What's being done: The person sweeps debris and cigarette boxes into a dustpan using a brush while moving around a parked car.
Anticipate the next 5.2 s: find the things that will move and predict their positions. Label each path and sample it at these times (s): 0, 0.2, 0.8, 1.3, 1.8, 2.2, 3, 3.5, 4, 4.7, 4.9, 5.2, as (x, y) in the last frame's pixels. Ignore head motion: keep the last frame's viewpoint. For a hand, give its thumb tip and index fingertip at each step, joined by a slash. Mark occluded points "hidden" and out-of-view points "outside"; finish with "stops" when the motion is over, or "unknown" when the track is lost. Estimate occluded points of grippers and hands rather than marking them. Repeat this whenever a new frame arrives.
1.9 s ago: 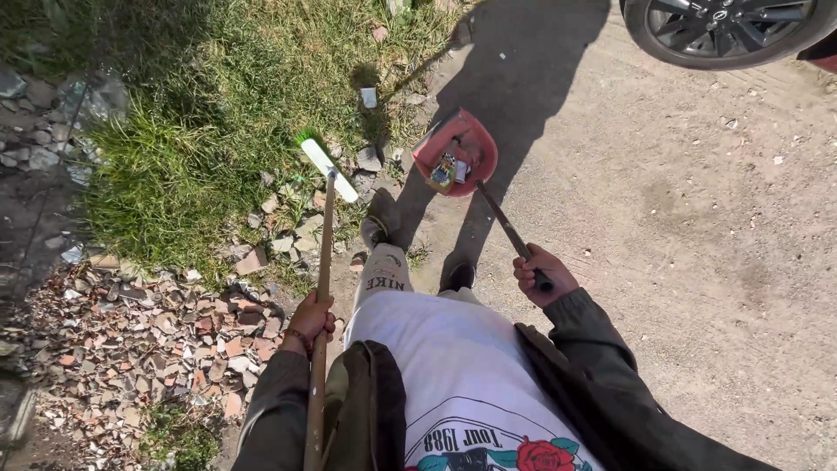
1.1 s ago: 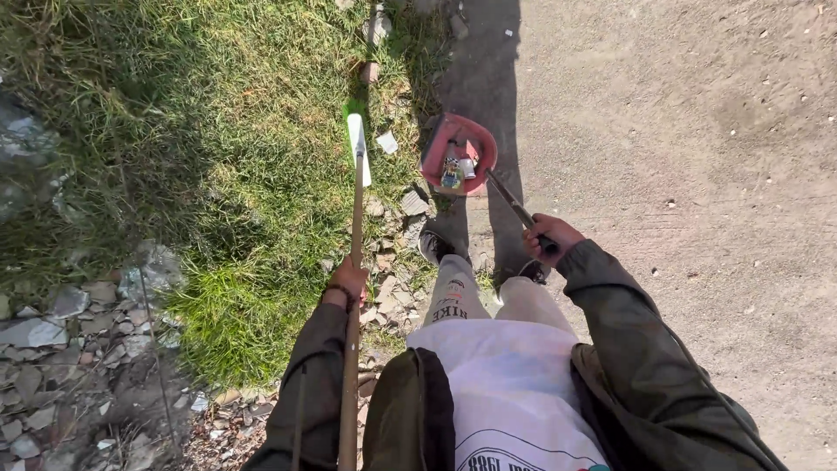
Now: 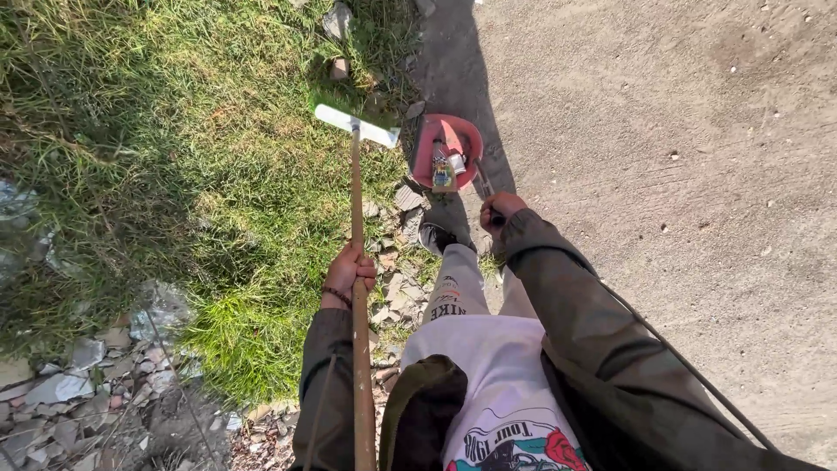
green-bristled broom with wooden handle: (357, 209) (364, 215) (367, 219) (345, 213) (369, 226) (361, 228) (365, 221) (358, 217) (386, 218) (387, 214) (381, 213) (368, 209)
red long-handled dustpan: (447, 153) (450, 161) (460, 167) (458, 168) (464, 163) (469, 164) stops
small white plastic cup: (383, 141) (388, 140) (404, 138) (421, 146) stops
yellow-labelled package and litter: (443, 171) (445, 179) (455, 186) (453, 188) (459, 181) stops
left hand: (359, 248)/(361, 244) (363, 261)/(364, 254) (371, 252)/(372, 250) (353, 253)/(348, 247) (365, 272)/(364, 267) (367, 259)/(365, 257) (371, 263)/(367, 259) (367, 261)/(361, 258) (389, 258)/(382, 257) (381, 249)/(390, 259) (379, 248)/(384, 257) (377, 248)/(365, 244)
right hand: (484, 213)/(489, 207) (484, 211)/(490, 205) (501, 228)/(508, 219) (503, 234)/(510, 223) (513, 228)/(520, 218) (514, 230)/(520, 217) (520, 238)/(523, 221) (516, 232)/(518, 218) (521, 235)/(522, 224) (524, 237)/(524, 219) stops

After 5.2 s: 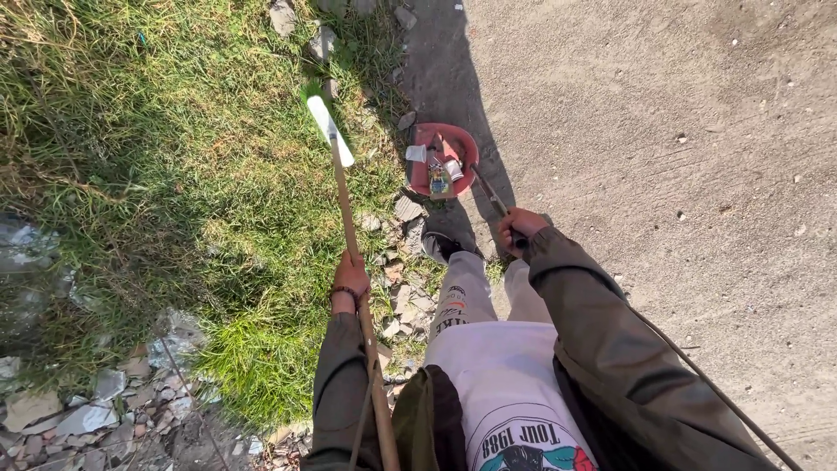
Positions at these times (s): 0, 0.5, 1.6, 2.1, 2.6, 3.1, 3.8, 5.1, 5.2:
green-bristled broom with wooden handle: (347, 216) (323, 226) (326, 211) (361, 205) (393, 158) (442, 87) (391, 47) (380, 62) (378, 58)
red long-handled dustpan: (443, 161) (439, 160) (436, 163) (474, 122) (502, 64) (515, 27) outside (489, 8) (486, 2)
small white plastic cup: (416, 153) (410, 154) (406, 158) (436, 124) (467, 64) (485, 16) outside outside outside
yellow-labelled package and litter: (439, 179) (434, 178) (432, 183) (462, 143) (490, 86) (503, 48) (499, 19) (479, 28) (477, 23)
left hand: (358, 254)/(348, 252) (336, 269)/(331, 269) (339, 256)/(331, 253) (366, 262)/(357, 253) (402, 207)/(385, 202) (450, 117)/(437, 121) (412, 103)/(400, 107) (375, 117)/(375, 118) (381, 114)/(371, 117)
right hand: (499, 230)/(509, 209) (496, 234)/(497, 212) (504, 240)/(505, 220) (537, 227)/(548, 213) (572, 140)/(574, 134) (549, 66)/(554, 64) (542, 59)/(547, 54) (548, 54)/(544, 51) (550, 54)/(546, 50)

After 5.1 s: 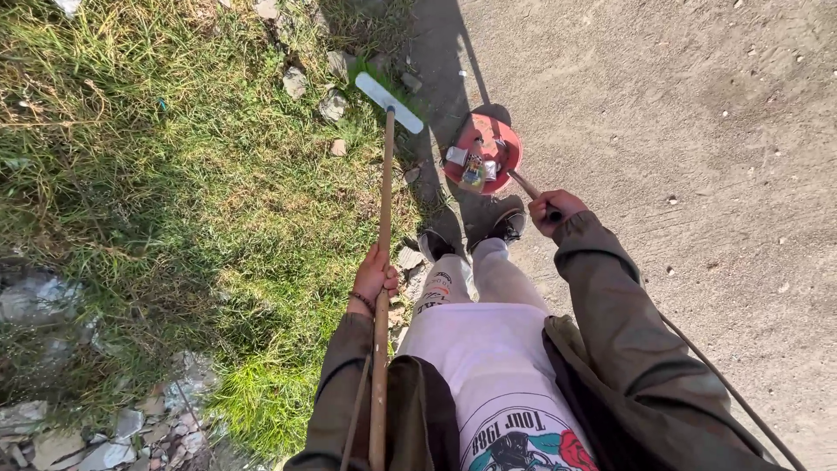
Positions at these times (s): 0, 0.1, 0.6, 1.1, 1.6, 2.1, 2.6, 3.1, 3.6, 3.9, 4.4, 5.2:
green-bristled broom with wooden handle: (386, 196) (384, 196) (417, 178) (469, 168) (472, 189) (446, 199) (477, 237) (461, 238) (472, 289) (497, 316) (496, 433) outside
red long-handled dustpan: (484, 154) (482, 150) (504, 148) (539, 129) (551, 137) (551, 154) (548, 189) (558, 233) (656, 246) (744, 259) (682, 384) outside
small white plastic cup: (456, 156) (454, 152) (480, 149) (515, 125) (511, 148) (508, 171) (552, 178) (543, 203) (651, 206) (726, 215) (647, 300) outside
yellow-labelled package and litter: (475, 170) (473, 168) (491, 166) (521, 144) (537, 148) (539, 162) (536, 198) (546, 236) (642, 244) (720, 261) (669, 390) outside
left hand: (380, 249)/(380, 242) (385, 251)/(377, 242) (420, 228)/(406, 217) (463, 202)/(453, 195) (458, 238)/(446, 228) (437, 246)/(425, 234) (460, 282)/(447, 271) (435, 293)/(425, 275) (451, 339)/(448, 333) (487, 369)/(480, 360) outside/(512, 458) outside
right hand: (535, 201)/(533, 194) (537, 203)/(534, 195) (561, 213)/(561, 209) (581, 191)/(582, 188) (567, 202)/(571, 200) (577, 214)/(578, 211) (564, 244)/(568, 241) (586, 269)/(595, 273) (659, 346)/(668, 346) (730, 392)/(745, 391) outside/(800, 463) outside

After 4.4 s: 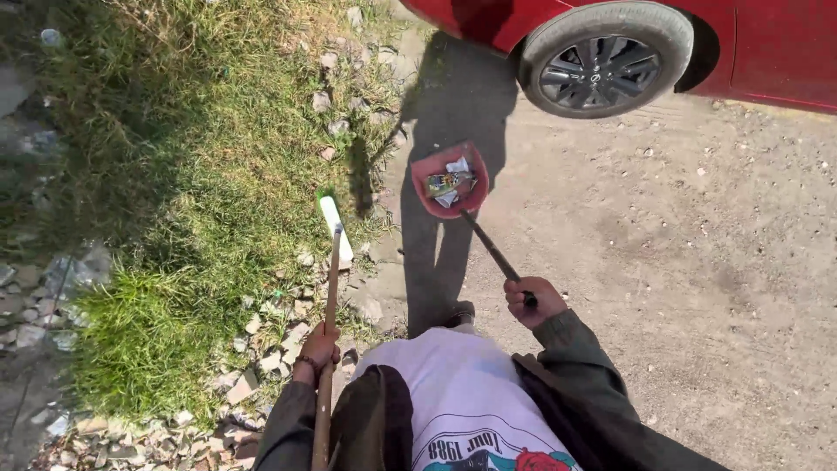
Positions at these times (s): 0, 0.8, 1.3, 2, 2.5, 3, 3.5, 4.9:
green-bristled broom with wooden handle: (332, 288) outside outside outside outside outside outside outside
red long-handled dustpan: (450, 181) (374, 385) outside outside outside outside outside outside
small white plastic cup: (458, 166) (381, 338) (361, 452) outside outside outside outside hidden
yellow-labelled package and litter: (442, 184) (368, 393) outside outside outside outside outside outside
left hand: (337, 331)/(335, 327) outside outside outside outside outside outside outside
right hand: (509, 288)/(518, 286) (482, 456)/(483, 451) outside outside outside outside outside outside

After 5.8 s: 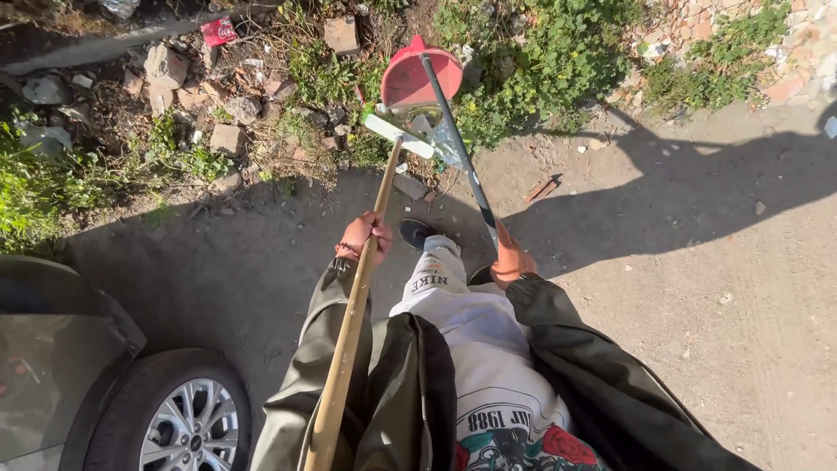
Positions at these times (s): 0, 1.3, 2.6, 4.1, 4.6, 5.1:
green-bristled broom with wooden handle: (379, 213) (411, 362) (552, 342) (823, 420) outside outside
red long-handled dustpan: (421, 76) (600, 372) outside outside outside outside
left hand: (383, 217)/(378, 222) (421, 372)/(416, 354) (556, 351)/(544, 347) (815, 426)/(807, 432) outside outside
right hand: (497, 260)/(499, 217) outside outside outside outside outside

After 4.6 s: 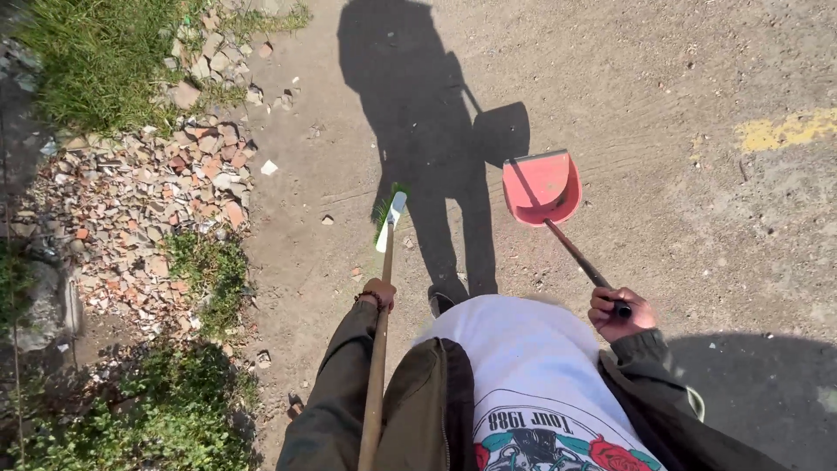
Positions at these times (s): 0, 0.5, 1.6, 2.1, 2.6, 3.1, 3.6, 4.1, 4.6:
green-bristled broom with wooden handle: (386, 281) (407, 207) outside outside outside outside outside outside outside
red long-handled dustpan: (541, 188) (613, 98) outside outside outside outside outside outside outside
left hand: (394, 294)/(393, 305) (421, 220)/(411, 226) outside outside outside outside outside outside outside
right hand: (611, 297)/(611, 291) (678, 198)/(675, 194) outside outside outside outside outside outside outside

